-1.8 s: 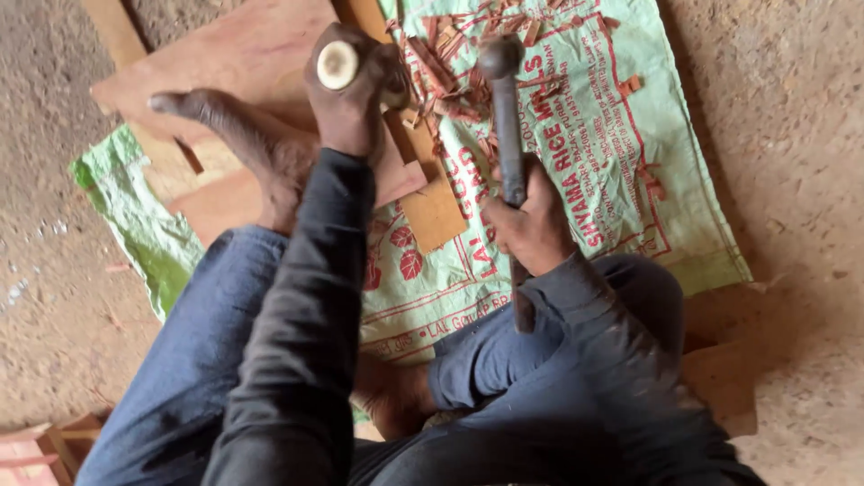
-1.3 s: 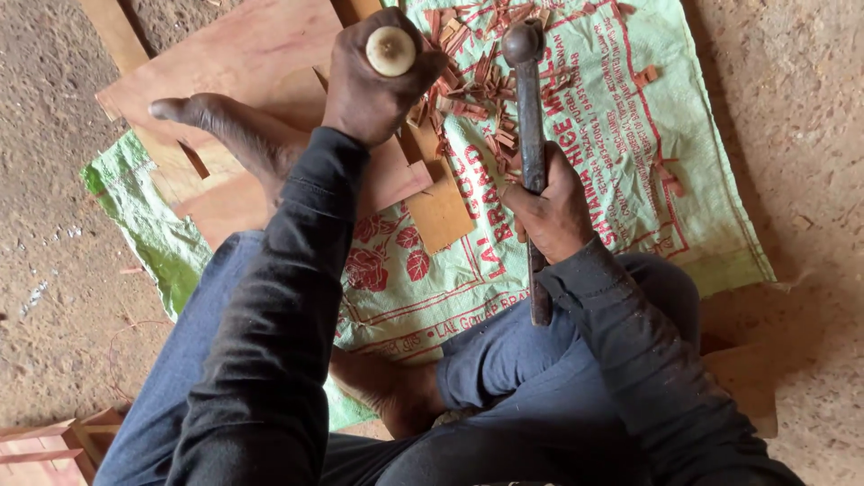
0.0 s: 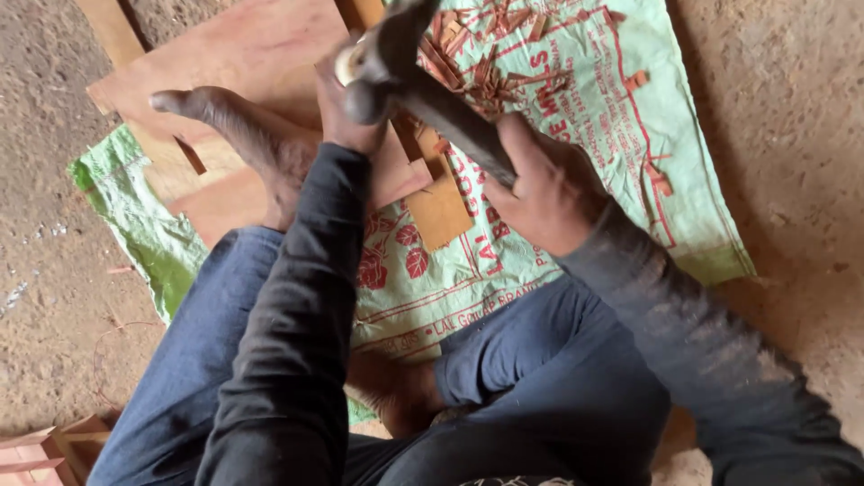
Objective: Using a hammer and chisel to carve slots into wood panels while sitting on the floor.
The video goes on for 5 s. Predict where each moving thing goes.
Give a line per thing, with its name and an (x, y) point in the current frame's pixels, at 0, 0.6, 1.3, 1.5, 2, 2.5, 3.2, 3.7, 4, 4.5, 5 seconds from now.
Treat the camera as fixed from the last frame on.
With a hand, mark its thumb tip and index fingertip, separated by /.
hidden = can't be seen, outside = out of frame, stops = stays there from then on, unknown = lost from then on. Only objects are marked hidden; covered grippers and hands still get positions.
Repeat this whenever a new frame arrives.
ball-peen hammer: (466, 128) (497, 116) (466, 136) (489, 127) (474, 142) (558, 153) (589, 131) stops
wooden-handled chisel: (351, 68) (388, 88) (379, 85) (377, 84) (390, 82) (351, 31) (509, 200) (490, 167) (485, 160) (401, 183) (391, 208)
notched reddish wood panel: (257, 111) (257, 111) (257, 111) (257, 111) (257, 111) (257, 111) (257, 111) (334, 94) (340, 75) (282, 61) (134, 67)
left hand: (392, 81)/(355, 38) (433, 100)/(424, 78) (425, 112)/(408, 67) (428, 85)/(399, 85) (413, 97)/(398, 84) outside/(360, 15) (480, 270)/(535, 211) (305, 193)/(266, 181) (295, 199)/(282, 190) (329, 203)/(333, 202) (262, 171)/(241, 165)
right hand: (485, 174)/(503, 138) (508, 163)/(526, 126) (490, 180)/(500, 142) (501, 175)/(516, 137) (490, 190)/(500, 151) (532, 166)/(548, 148) (493, 192)/(483, 160) (469, 165)/(475, 154) (469, 148)/(476, 122) (361, 196)/(369, 121) (358, 231)/(351, 165)

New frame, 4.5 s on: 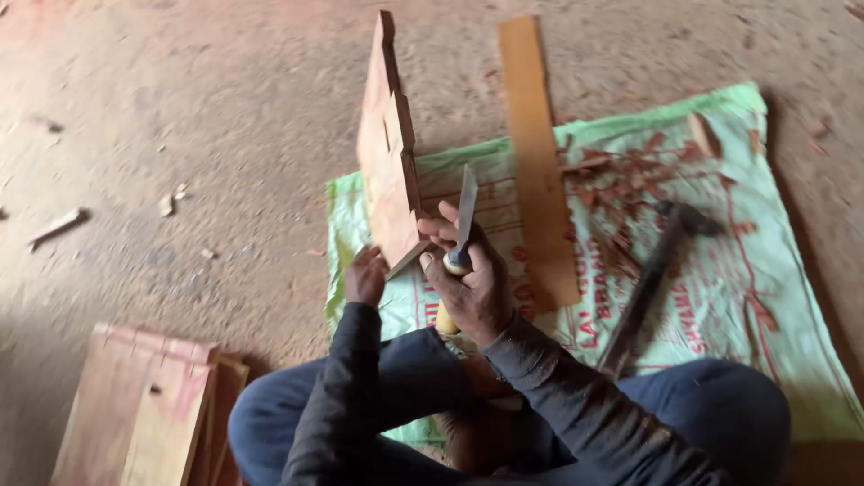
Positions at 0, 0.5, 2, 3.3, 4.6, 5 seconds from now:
ball-peen hammer: (648, 283) (648, 283) (648, 283) (648, 283) (576, 244) (580, 245)
wooden-handled chisel: (458, 257) (443, 275) (541, 229) (514, 229) (453, 92) (459, 101)
notched reddish wood panel: (389, 155) (278, 152) (425, 152) (394, 166) stops
left hand: (383, 265)/(386, 266) (347, 228)/(332, 221) (450, 78)/(421, 91) (468, 248)/(492, 228) (496, 102)/(471, 101) (494, 110)/(473, 105)
right hand: (425, 260)/(443, 207) (413, 288)/(419, 236) (521, 220)/(524, 209) (536, 207)/(507, 216) (558, 243)/(573, 231) (562, 242)/(573, 229)

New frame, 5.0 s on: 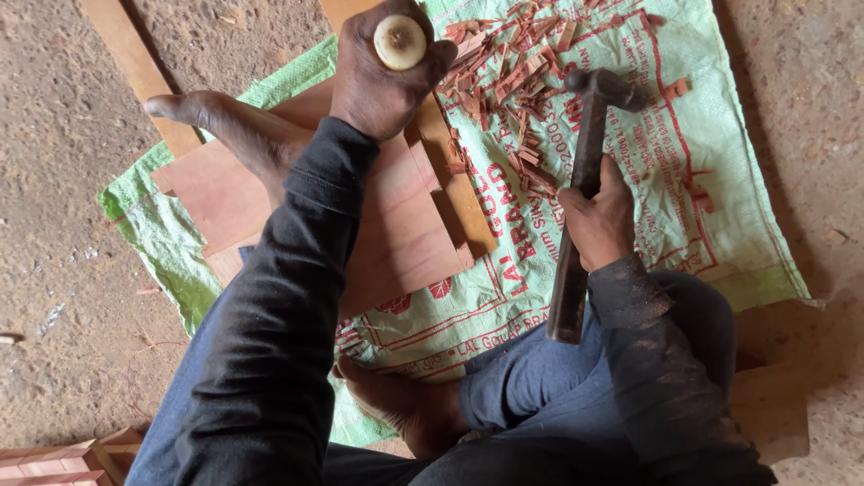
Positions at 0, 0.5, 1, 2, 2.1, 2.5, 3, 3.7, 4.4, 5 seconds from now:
ball-peen hammer: (585, 186) (471, 131) (509, 132) (520, 164) (544, 191) (545, 187) (584, 115) (604, 128) stops
wooden-handled chisel: (400, 46) (369, 59) (339, 72) (329, 51) (323, 50) (351, 55) (463, 140) (538, 197) (545, 182) (545, 182)
notched reddish wood panel: (331, 200) (331, 200) (331, 200) (331, 200) (331, 200) (331, 200) (331, 200) (331, 200) (317, 192) (317, 172)
left hand: (451, 48)/(420, 48) (441, 97)/(430, 64) (390, 68)/(378, 68) (369, 49)/(324, 40) (346, 16)/(338, 24) (396, 42)/(376, 50) unknown
right hand: (564, 189)/(575, 170) (483, 174)/(495, 93) (507, 184)/(525, 101) (508, 191)/(513, 138) (524, 192)/(527, 150) (529, 189)/(533, 148) (557, 122)/(598, 76) (518, 189)/(535, 167) (471, 191)/(487, 178) (445, 192)/(451, 179)

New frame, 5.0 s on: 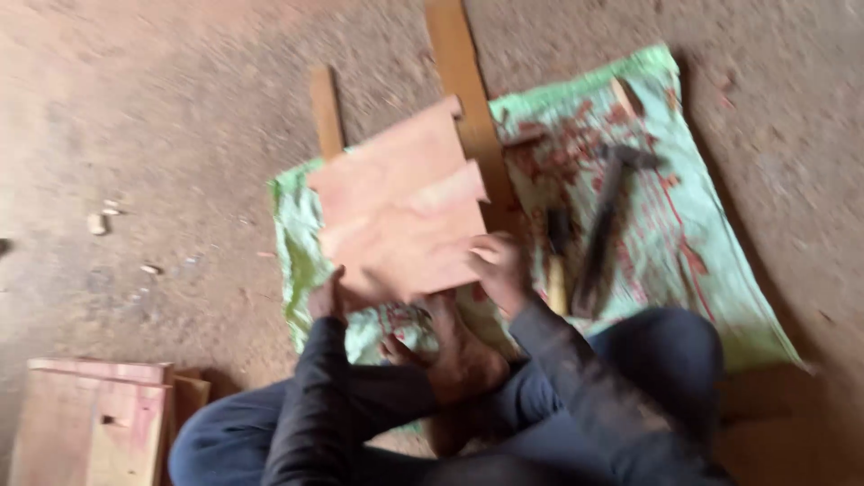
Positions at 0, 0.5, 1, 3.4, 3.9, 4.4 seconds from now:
notched reddish wood panel: (401, 209) (376, 199) (294, 187) hidden hidden hidden
pink and yellow slotted wood panel: (92, 429) (92, 429) (92, 429) (92, 429) (80, 480) (116, 457)
left hand: (341, 270)/(343, 282) (342, 272)/(344, 288) (337, 271)/(342, 278) (279, 400)/(283, 394) (190, 397)/(205, 392) (209, 434)/(215, 424)
right hand: (471, 255)/(477, 247) (451, 237)/(450, 217) (318, 262)/(329, 222) unknown

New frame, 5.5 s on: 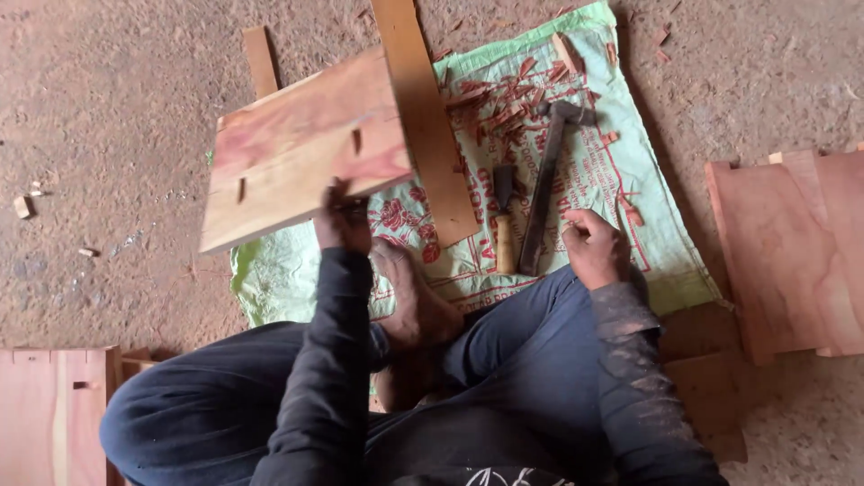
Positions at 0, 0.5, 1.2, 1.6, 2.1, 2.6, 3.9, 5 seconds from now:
ball-peen hammer: (544, 182) (544, 182) (544, 182) (544, 182) (544, 182) (544, 182) (554, 195) (564, 175)
wooden-handled chisel: (504, 219) (504, 219) (504, 219) (504, 219) (504, 219) (504, 219) (448, 137) (387, 77)
pink and yellow slotted wood panel: (308, 146) (349, 125) (349, 116) (374, 150) (372, 160) (366, 161) (340, 175) (340, 175)
narrow wooden strip: (262, 63) (288, 44) (262, 81) stops
left hand: (325, 188)/(335, 181) (378, 210)/(367, 187) (325, 246)/(319, 239) (295, 212)/(292, 215) (308, 231)/(301, 231) (308, 238)/(291, 228) (452, 173)/(444, 139) (404, 34)/(393, 37)
right hand: (566, 227)/(565, 214) (440, 150)/(429, 156) (465, 173)/(454, 169) (463, 195)/(459, 198) (473, 198)/(476, 188) (477, 196)/(480, 190) (542, 188)/(545, 171) (547, 186)/(557, 176)

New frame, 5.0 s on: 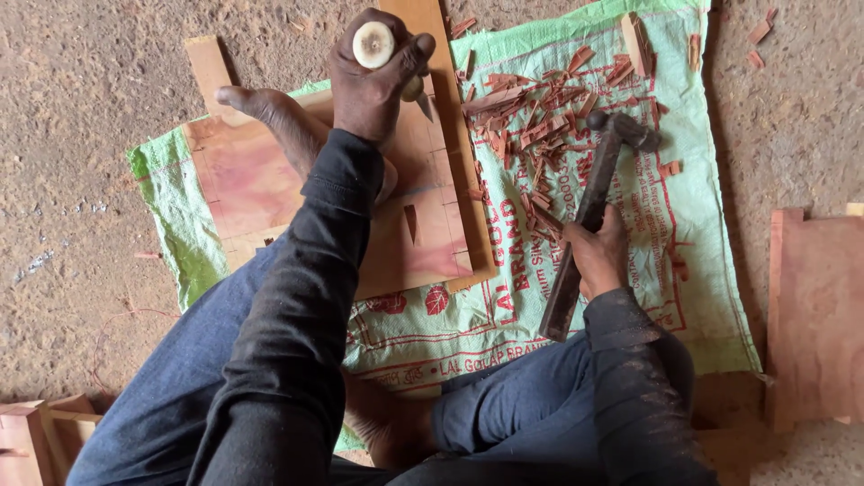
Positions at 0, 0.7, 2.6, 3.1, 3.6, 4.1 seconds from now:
ball-peen hammer: (590, 216) (627, 158) (493, 122) (541, 223) (534, 220) (537, 199)
wooden-handled chisel: (394, 70) (409, 55) hidden (384, 87) (398, 102) (412, 89)
left hand: (427, 44)/(411, 44) (438, 63)/(419, 63) (443, 97)/(443, 69) (424, 84)/(404, 85) (439, 96)/(424, 97) (451, 90)/(436, 89)
right hand: (569, 227)/(581, 216) (578, 203)/(601, 163) (515, 162)/(525, 133) (510, 236)/(524, 222) (504, 237)/(516, 222) (513, 225)/(526, 204)

